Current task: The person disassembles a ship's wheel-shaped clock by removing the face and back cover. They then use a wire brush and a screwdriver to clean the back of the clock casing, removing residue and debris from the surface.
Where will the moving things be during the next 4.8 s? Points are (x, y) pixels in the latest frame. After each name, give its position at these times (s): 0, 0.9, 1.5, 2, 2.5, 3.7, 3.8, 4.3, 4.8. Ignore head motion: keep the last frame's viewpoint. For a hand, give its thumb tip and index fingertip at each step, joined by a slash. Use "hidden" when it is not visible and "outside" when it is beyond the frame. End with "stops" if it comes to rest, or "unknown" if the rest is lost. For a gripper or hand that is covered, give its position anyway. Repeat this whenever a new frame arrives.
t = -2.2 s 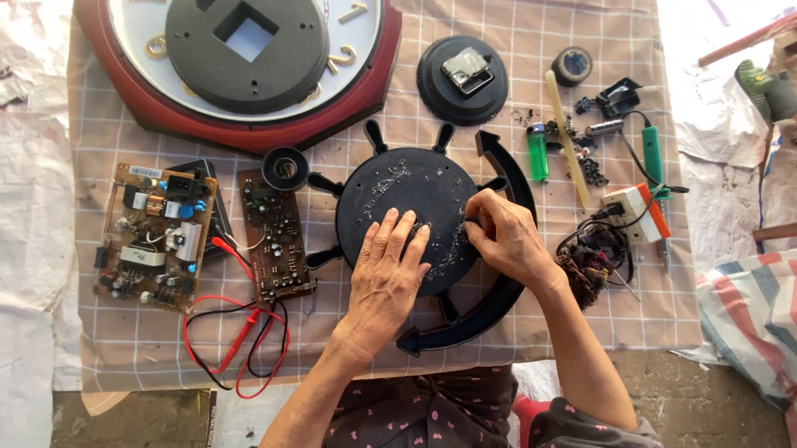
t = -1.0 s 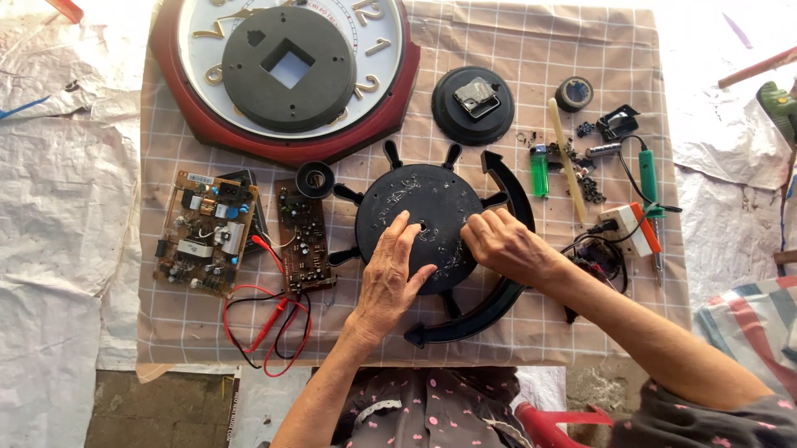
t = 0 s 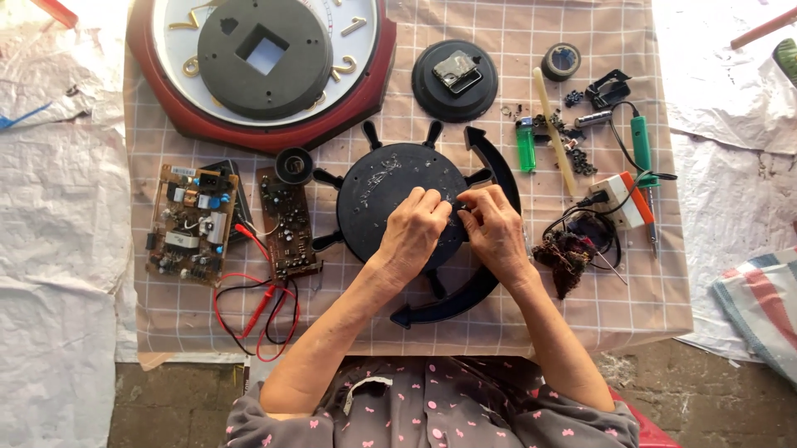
yellow-handled utility knife: hidden (522, 244) (522, 244) (522, 244) (522, 244) (522, 244) (522, 244) (527, 240) (525, 259)
left hand: (444, 216)/(439, 218) (438, 211)/(445, 214) (441, 203)/(439, 203) (424, 232)/(431, 213) (419, 246)/(424, 225) (418, 249)/(429, 224) (418, 248)/(430, 224) (425, 246)/(434, 223) (424, 216)/(436, 192)
right hand: (458, 209)/(459, 195) (460, 210)/(458, 195) (529, 202)/(532, 184) (630, 231)/(628, 224) (442, 208)/(442, 214) (537, 283)/(533, 302) (524, 312)/(526, 327) (523, 256)/(536, 223) (554, 285)/(541, 267)

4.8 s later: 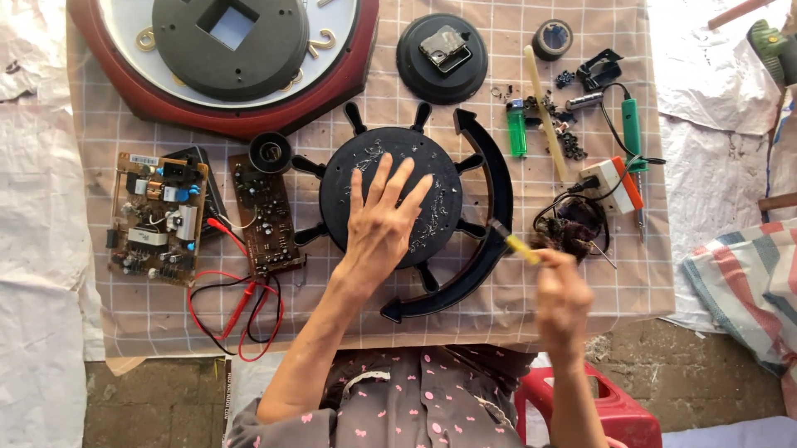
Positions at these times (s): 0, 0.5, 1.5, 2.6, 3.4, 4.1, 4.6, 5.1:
yellow-handled utility knife: (519, 246) (461, 250) (444, 234) (437, 244) (470, 233) (456, 199) (456, 200) (455, 213)
left hand: (417, 204)/(430, 178) (421, 200)/(426, 162) (418, 196)/(424, 159) (418, 198)/(426, 166) stops
right hand: (550, 273)/(537, 254) (466, 279)/(468, 249) (456, 264)/(446, 232) (448, 275)/(436, 244) (484, 245)/(479, 235) (467, 167)/(482, 183) (467, 169)/(483, 185) (468, 188)/(483, 206)

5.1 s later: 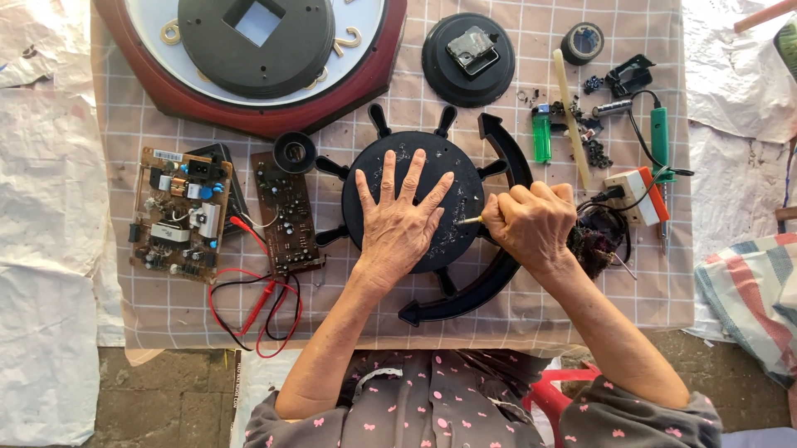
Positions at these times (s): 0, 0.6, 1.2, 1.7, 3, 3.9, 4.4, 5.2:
yellow-handled utility knife: (477, 220) (476, 217) (476, 215) (486, 219) (515, 227) (485, 213) (483, 215) (476, 233)
right hand: (494, 197)/(508, 215) (492, 193)/(504, 211) (502, 194)/(511, 214) (488, 217)/(516, 228) (499, 224)/(525, 227) (490, 216)/(500, 224) (492, 218)/(497, 226) (485, 235)/(488, 247)

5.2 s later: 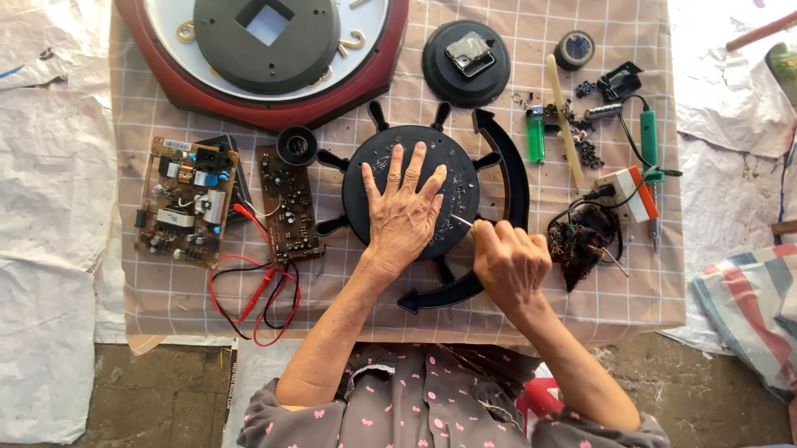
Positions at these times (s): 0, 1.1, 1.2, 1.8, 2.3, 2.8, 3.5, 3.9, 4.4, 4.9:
yellow-handled utility knife: (470, 224) (468, 204) (466, 219) (474, 212) (471, 198) (468, 215) (487, 243) (469, 235) (446, 245) (456, 230)
left hand: (441, 195)/(444, 169) (440, 195)/(443, 170) (439, 194)/(444, 170) (440, 195)/(444, 170) (440, 194)/(443, 172) (439, 196)/(444, 172) (380, 163)/(360, 134) (390, 168)/(371, 137) (435, 198)/(448, 169) (432, 198)/(445, 169)
right hand: (478, 226)/(481, 237) (477, 205)/(484, 220) (477, 222)/(482, 237) (487, 215)/(491, 231) (477, 201)/(487, 214) (482, 216)/(484, 229) (488, 246)/(495, 239) (473, 239)/(480, 229) (454, 252)/(451, 250) (463, 238)/(459, 238)

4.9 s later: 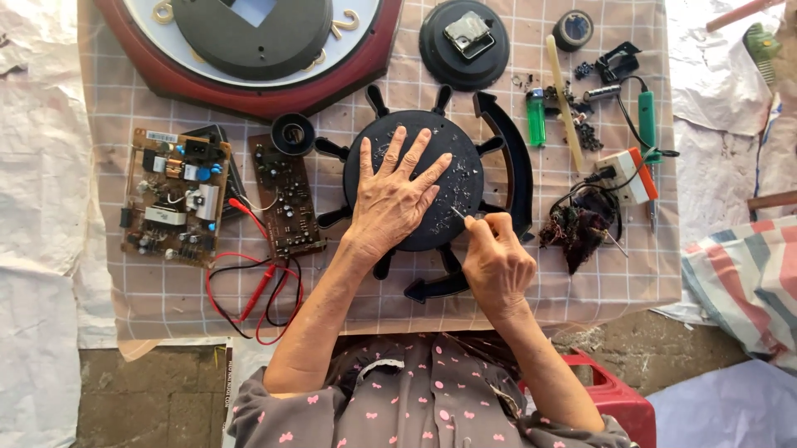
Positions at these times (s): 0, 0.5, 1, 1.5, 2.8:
yellow-handled utility knife: (463, 218) (470, 230) (465, 216) (464, 196) (465, 208)
right hand: (471, 226)/(467, 226) (480, 239)/(476, 236) (475, 223)/(472, 223) (470, 202)/(472, 209) (474, 214)/(472, 216)

